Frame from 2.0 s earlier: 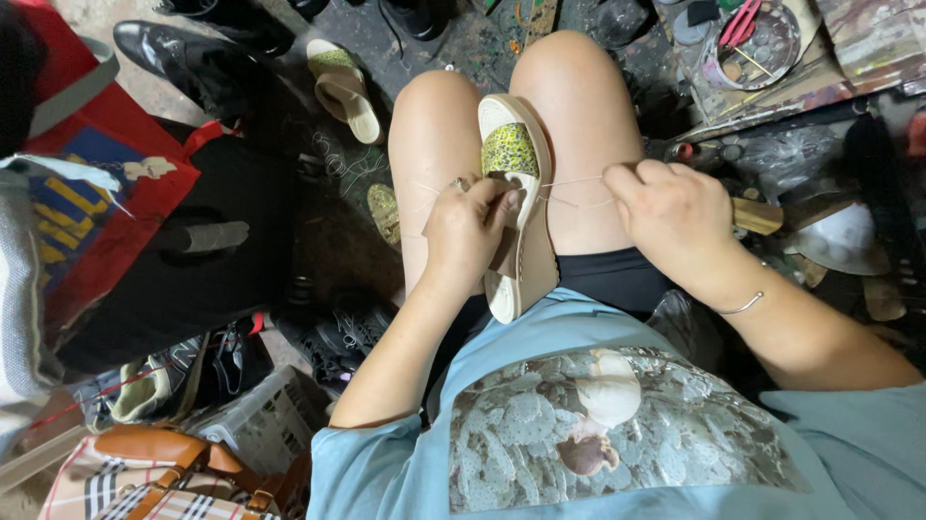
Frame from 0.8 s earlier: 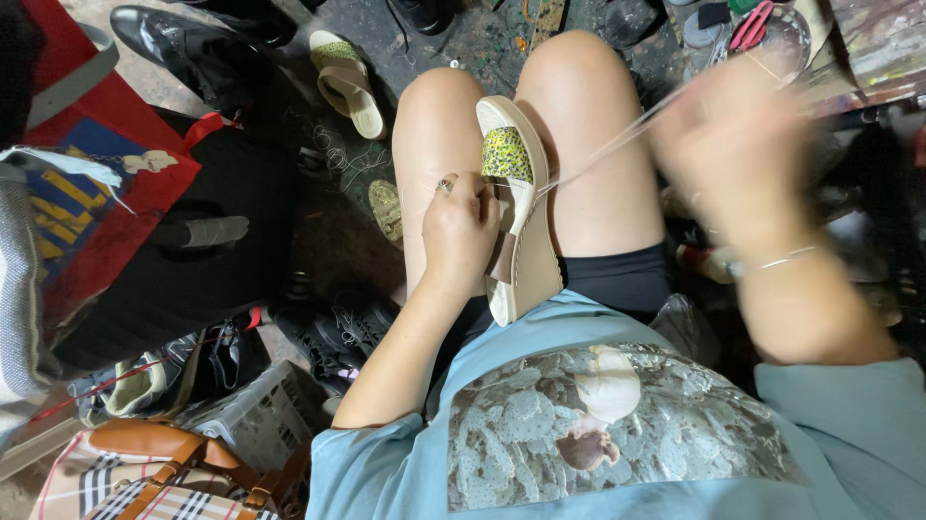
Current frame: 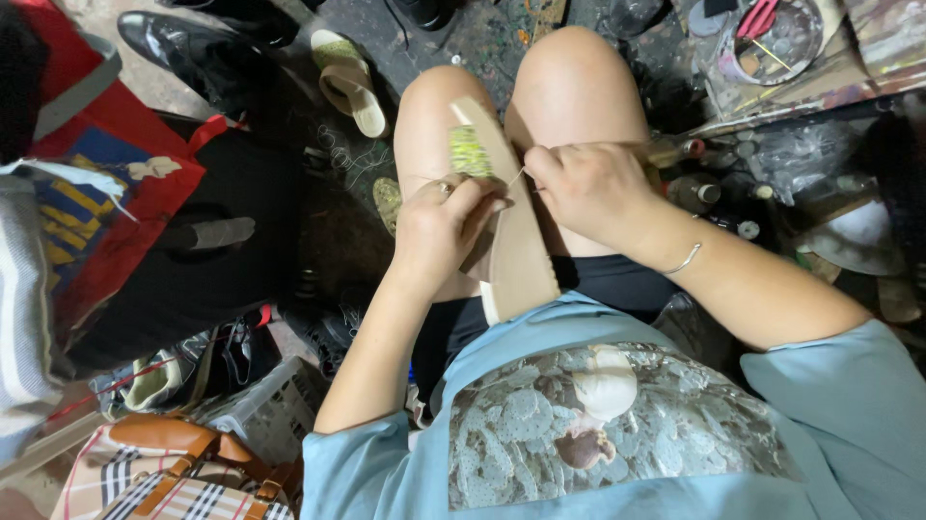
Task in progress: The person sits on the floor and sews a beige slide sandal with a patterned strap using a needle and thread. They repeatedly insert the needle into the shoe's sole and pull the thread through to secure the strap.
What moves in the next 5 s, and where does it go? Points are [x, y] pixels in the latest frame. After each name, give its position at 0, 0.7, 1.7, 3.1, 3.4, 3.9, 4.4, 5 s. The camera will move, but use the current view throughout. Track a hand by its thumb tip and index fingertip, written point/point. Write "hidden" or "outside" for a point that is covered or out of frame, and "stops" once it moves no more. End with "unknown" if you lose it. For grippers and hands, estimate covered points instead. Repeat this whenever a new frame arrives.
beige slide sandal with patterned strap: [505, 214] [505, 213] [517, 221] [512, 222] [510, 224] [510, 222] [519, 221] [523, 221]
wooden-handled sewing awl: [651, 153] [622, 181] hidden [595, 186] [580, 184] [575, 185] [603, 176] [585, 178]
white sewing thread: [521, 172] hidden [556, 210] [528, 205] [521, 203] [521, 205] [550, 208] [535, 206]
left hand: [492, 207]/[485, 198] [465, 185]/[460, 187] [514, 225]/[496, 205] [510, 213]/[494, 199] [504, 212]/[489, 195] [509, 210]/[495, 195] [521, 199]/[510, 193] [519, 197]/[506, 188]
right hand: [540, 182]/[542, 171] [528, 189]/[502, 143] [592, 167]/[594, 147] [611, 203]/[552, 190] [594, 198]/[538, 183] [591, 198]/[536, 183] [628, 193]/[551, 184] [605, 193]/[547, 183]

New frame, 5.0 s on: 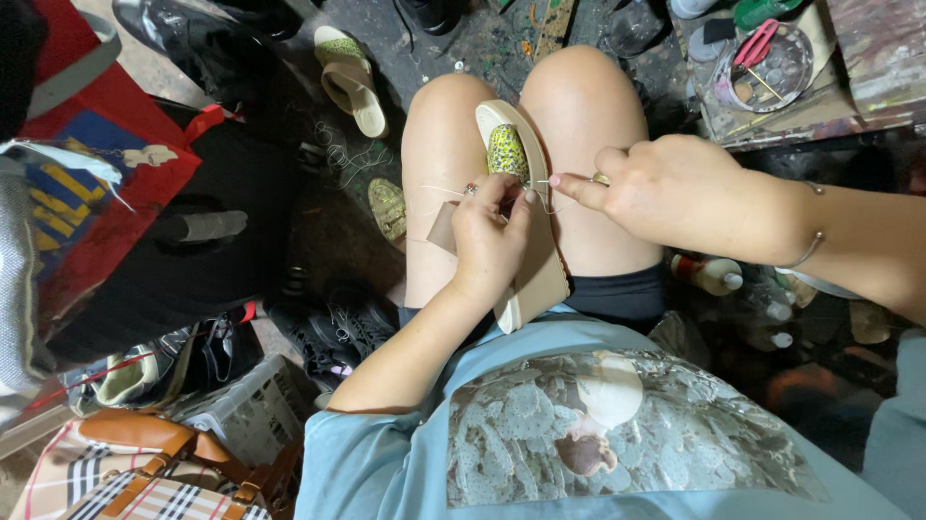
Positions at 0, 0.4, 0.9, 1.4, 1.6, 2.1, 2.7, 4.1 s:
wooden-handled sewing awl: [599, 179] [593, 177] [565, 185] hidden hidden hidden hidden [688, 194]
white sewing thread: [546, 205] [543, 202] [447, 190] [452, 190] [455, 189] [491, 193] [531, 197] [423, 170]
left hand: [530, 195]/[518, 185] [527, 192]/[513, 183] [522, 209]/[515, 193] [463, 218]/[468, 211] [366, 189]/[367, 185] [500, 213]/[502, 206] [518, 216]/[512, 218] [523, 205]/[524, 177]
right hand: [618, 195]/[561, 182] [609, 193]/[551, 181] [596, 205]/[564, 189] [564, 204]/[575, 198] [574, 204]/[580, 201] [570, 203]/[572, 203] [565, 202]/[570, 198] [576, 191]/[576, 193]

